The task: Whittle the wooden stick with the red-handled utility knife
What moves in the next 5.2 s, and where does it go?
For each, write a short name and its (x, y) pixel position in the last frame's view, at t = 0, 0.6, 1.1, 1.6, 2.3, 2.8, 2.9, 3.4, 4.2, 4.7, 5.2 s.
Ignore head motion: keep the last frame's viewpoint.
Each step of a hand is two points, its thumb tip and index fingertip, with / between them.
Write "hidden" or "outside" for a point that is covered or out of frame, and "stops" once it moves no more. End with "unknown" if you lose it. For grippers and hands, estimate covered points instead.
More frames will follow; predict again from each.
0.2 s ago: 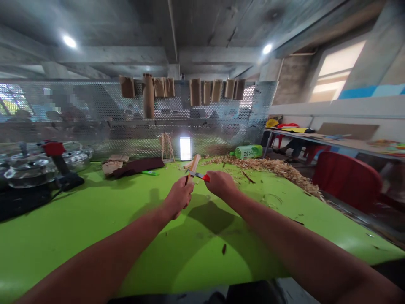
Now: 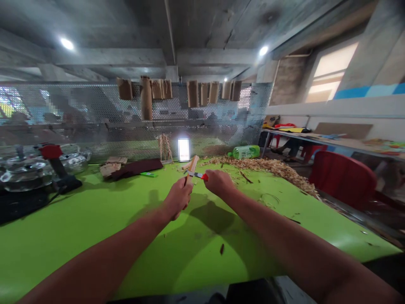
wooden stick: (189, 177) (188, 178) (195, 184) (186, 178) (202, 182) (190, 178) (191, 179) (203, 180) (214, 185) (191, 179) (194, 185)
red-handled utility knife: (204, 177) (208, 175) (213, 169) (199, 181) (224, 164) (203, 177) (204, 176) (229, 160) (227, 164) (208, 175) (212, 168)
left hand: (195, 184)/(194, 185) (192, 184)/(191, 185) (199, 191)/(199, 190) (191, 184)/(189, 184) (203, 190)/(204, 187) (195, 187)/(194, 187) (195, 186)/(195, 187) (205, 191)/(205, 188) (209, 195)/(209, 192) (193, 186)/(192, 188) (197, 187)/(198, 187)
right hand: (204, 177)/(205, 179) (205, 176)/(209, 180) (213, 171)/(214, 173) (201, 183)/(202, 185) (225, 166)/(225, 170) (205, 178)/(206, 180) (206, 178)/(208, 179) (228, 165)/(228, 167) (227, 168)/(227, 170) (207, 176)/(209, 178) (213, 171)/(213, 173)

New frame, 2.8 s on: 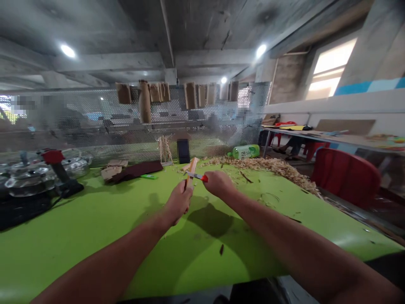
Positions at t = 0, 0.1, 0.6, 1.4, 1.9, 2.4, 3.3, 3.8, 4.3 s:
wooden stick: (190, 180) (191, 180) (202, 181) (213, 186) (190, 180) (194, 186) (191, 181) (192, 183) (193, 187)
red-handled utility knife: (203, 178) (204, 177) (229, 160) (227, 164) (208, 176) (212, 169) (204, 176) (222, 163) (222, 171)
left hand: (194, 188)/(194, 188) (195, 188)/(194, 188) (204, 193)/(204, 189) (208, 196)/(208, 194) (193, 187)/(192, 190) (197, 188)/(198, 188) (194, 187)/(194, 189) (196, 189)/(197, 188) (191, 184)/(192, 183)
right hand: (205, 179)/(206, 181) (206, 179)/(208, 180) (228, 165)/(228, 167) (227, 168)/(227, 171) (206, 177)/(209, 179) (212, 172)/(213, 174) (207, 177)/(208, 178) (217, 164)/(217, 168) (210, 166)/(215, 173)

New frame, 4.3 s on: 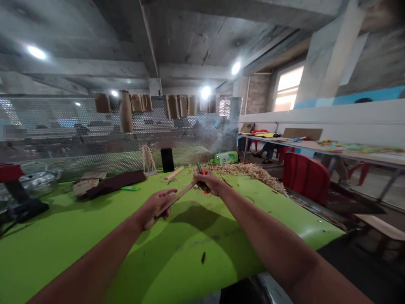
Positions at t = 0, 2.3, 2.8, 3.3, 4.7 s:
wooden stick: (177, 197) (197, 196) (172, 188) (177, 192) (176, 194)
red-handled utility knife: (204, 178) hidden (189, 188) (191, 185) (205, 174)
left hand: (174, 194)/(176, 192) (195, 209)/(195, 200) (178, 199)/(177, 196) (181, 199)/(182, 196) (181, 200)/(183, 197)

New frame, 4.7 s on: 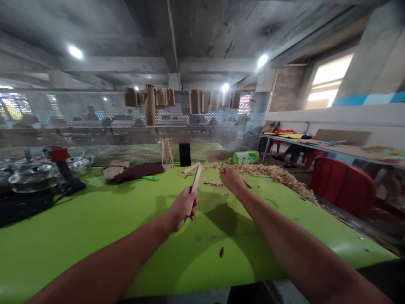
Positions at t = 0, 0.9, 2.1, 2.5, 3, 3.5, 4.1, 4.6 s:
wooden stick: (194, 187) (212, 190) (214, 187) (191, 185) (193, 184) (209, 187) (194, 183) (216, 192)
red-handled utility knife: (223, 171) (227, 170) (233, 169) (213, 178) (204, 183) (228, 169) (204, 184) (211, 179)
left hand: (199, 193)/(200, 191) (212, 201)/(212, 195) (213, 199)/(214, 196) (194, 189)/(196, 188) (198, 191)/(198, 193) (212, 199)/(213, 198) (197, 190)/(197, 193) (212, 201)/(213, 199)
right hand: (223, 174)/(221, 176) (228, 174)/(228, 176) (232, 173)/(231, 175) (207, 179)/(208, 177) (208, 185)/(206, 187) (226, 174)/(226, 176) (207, 185)/(206, 188) unknown

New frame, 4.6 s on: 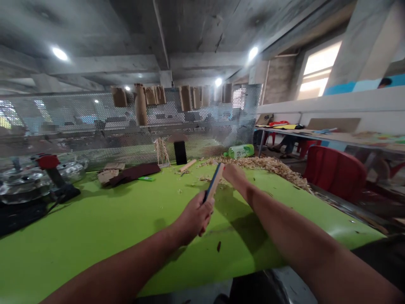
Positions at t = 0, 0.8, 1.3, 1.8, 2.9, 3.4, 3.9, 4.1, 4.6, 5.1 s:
wooden stick: (212, 188) (200, 184) (189, 183) (212, 190) (202, 181) (187, 184) stops
red-handled utility knife: (208, 176) (218, 169) (201, 180) (227, 169) (223, 166) (205, 177) (208, 175) (206, 176) (203, 179) (201, 180)
left hand: (208, 197)/(210, 196) (201, 192)/(203, 192) (193, 189)/(193, 194) (208, 198)/(209, 197) (203, 192)/(205, 188) (186, 181)/(191, 184) (188, 182)/(190, 191) (190, 184)/(190, 188) (194, 187)/(191, 183) (194, 189)/(195, 186)

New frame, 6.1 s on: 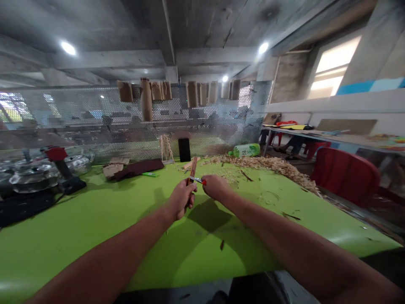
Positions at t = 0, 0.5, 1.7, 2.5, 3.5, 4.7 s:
wooden stick: (191, 179) (195, 184) (195, 181) (196, 182) (202, 187) (209, 185)
red-handled utility knife: (202, 181) (208, 173) (204, 178) (211, 173) (215, 168) (225, 167)
left hand: (197, 185)/(196, 185) (200, 191)/(202, 190) (198, 189)/(198, 191) (200, 186)/(198, 192) (207, 195)/(208, 195) (209, 192)/(210, 190)
right hand: (205, 183)/(204, 186) (213, 175)/(212, 177) (208, 179)/(207, 181) (209, 176)/(208, 176) (220, 172)/(220, 173) (225, 171)/(224, 172)

